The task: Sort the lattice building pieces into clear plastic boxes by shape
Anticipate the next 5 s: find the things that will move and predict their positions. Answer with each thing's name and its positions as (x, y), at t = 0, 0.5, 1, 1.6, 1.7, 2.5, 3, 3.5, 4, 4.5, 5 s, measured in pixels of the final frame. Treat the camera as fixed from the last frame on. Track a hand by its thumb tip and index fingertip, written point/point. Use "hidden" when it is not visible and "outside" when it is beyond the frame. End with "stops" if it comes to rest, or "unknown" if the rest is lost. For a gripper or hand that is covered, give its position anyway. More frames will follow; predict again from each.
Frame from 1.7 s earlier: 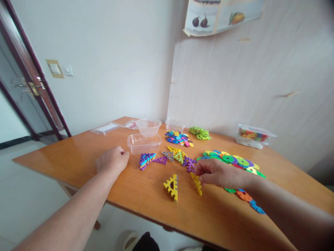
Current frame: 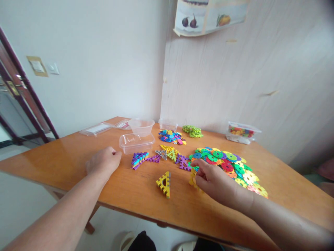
yellow triangular lattice piece: (194, 181) (199, 186) (196, 188) (165, 183) (165, 183) (164, 185) (164, 185) hidden hidden hidden hidden
purple triangular lattice piece: (183, 163) (183, 163) (183, 163) (183, 163) (183, 164) (183, 166) (169, 177) (167, 182) stops
right hand: (198, 178)/(191, 169) (205, 200)/(192, 175) (201, 203)/(191, 180) (168, 202)/(160, 180) (169, 198)/(160, 174) (186, 169)/(181, 165) (170, 182)/(166, 176) (180, 159)/(177, 157) (175, 160)/(170, 153) (166, 161)/(160, 153) (174, 162)/(165, 158)

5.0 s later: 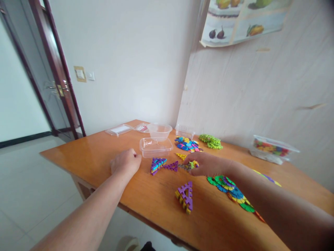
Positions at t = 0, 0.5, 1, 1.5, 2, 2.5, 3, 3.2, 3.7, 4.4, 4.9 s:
grey triangular lattice piece: (186, 167) (190, 175) (190, 175) (190, 175) (188, 170) (203, 181) (193, 180) (191, 179) (192, 159) (173, 170) (173, 170)
right hand: (195, 173)/(184, 167) (181, 170)/(174, 165) (180, 168)/(175, 172) (186, 165)/(181, 165) (193, 177)/(188, 171) (196, 172)/(193, 169) (199, 182)/(191, 175) (198, 190)/(186, 177) (190, 168)/(189, 166) (171, 162)/(179, 162) (195, 169)/(188, 159)

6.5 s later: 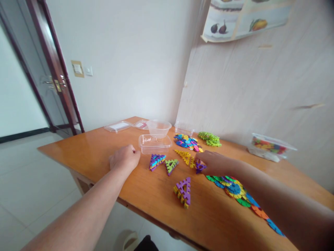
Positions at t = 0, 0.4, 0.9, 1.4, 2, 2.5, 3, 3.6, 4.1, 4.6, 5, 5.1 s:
purple triangular lattice piece: (200, 166) (194, 161) (171, 165) (172, 165) (172, 165) (172, 165) hidden hidden hidden hidden hidden hidden
yellow triangular lattice piece: (192, 163) (192, 163) (192, 163) (192, 163) (193, 165) (188, 162) (171, 163) stops
right hand: (203, 172)/(197, 164) (197, 165)/(192, 160) (176, 167)/(167, 158) (198, 168)/(191, 164) (195, 170)/(189, 166) (185, 159)/(181, 155) (173, 156)/(177, 158) (178, 167)/(174, 157) (182, 163)/(177, 161) (180, 163)/(176, 160) (182, 161)/(177, 157) (186, 156)/(180, 151)

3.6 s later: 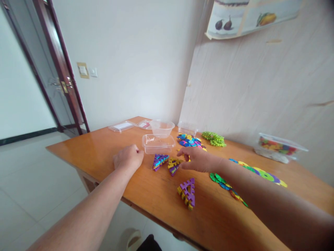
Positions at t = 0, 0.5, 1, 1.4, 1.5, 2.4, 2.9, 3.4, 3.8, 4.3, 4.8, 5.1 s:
yellow triangular lattice piece: (190, 159) (190, 159) (190, 159) (190, 159) (190, 159) (190, 160) (193, 157) (193, 166) (195, 162) (176, 161) stops
right hand: (181, 167)/(178, 157) (185, 164)/(180, 161) (184, 163)/(180, 160) (185, 161)/(180, 156) (190, 156)/(184, 151) (185, 165)/(190, 160) (197, 151)/(192, 150) (193, 162)/(195, 160) (191, 166)/(192, 157) (170, 167)/(173, 154) (187, 157)/(183, 154) (187, 154)/(188, 156)

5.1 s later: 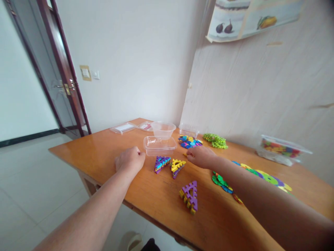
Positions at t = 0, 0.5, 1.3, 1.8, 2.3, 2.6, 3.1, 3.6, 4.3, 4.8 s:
yellow triangular lattice piece: (186, 156) (191, 159) (178, 162) (177, 165) stops
clear rectangular plastic box: (160, 146) (160, 146) (160, 146) (160, 146) (166, 146) (187, 150) (193, 157) stops
right hand: (189, 156)/(190, 158) (191, 162)/(191, 157) (184, 164)/(178, 159) (181, 151)/(175, 148) (180, 150)/(179, 150) (200, 154)/(201, 157) (204, 165)/(203, 163) (204, 167)/(204, 167) (211, 172)/(205, 166) (205, 170)/(204, 170)

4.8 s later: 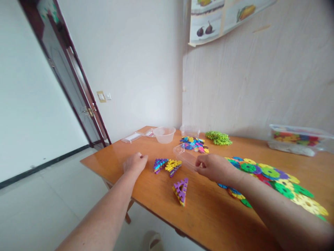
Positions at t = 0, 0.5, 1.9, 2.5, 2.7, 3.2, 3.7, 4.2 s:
purple triangular lattice piece: (182, 189) (182, 189) (182, 188) (190, 149) (187, 150) (186, 148) (188, 151) (186, 153)
right hand: (198, 167)/(199, 168) (199, 160)/(197, 159) (184, 202)/(178, 188) (184, 155)/(191, 153) (181, 156)/(188, 156) (184, 154)/(190, 156) (188, 154)/(192, 156) (186, 156)/(191, 159)

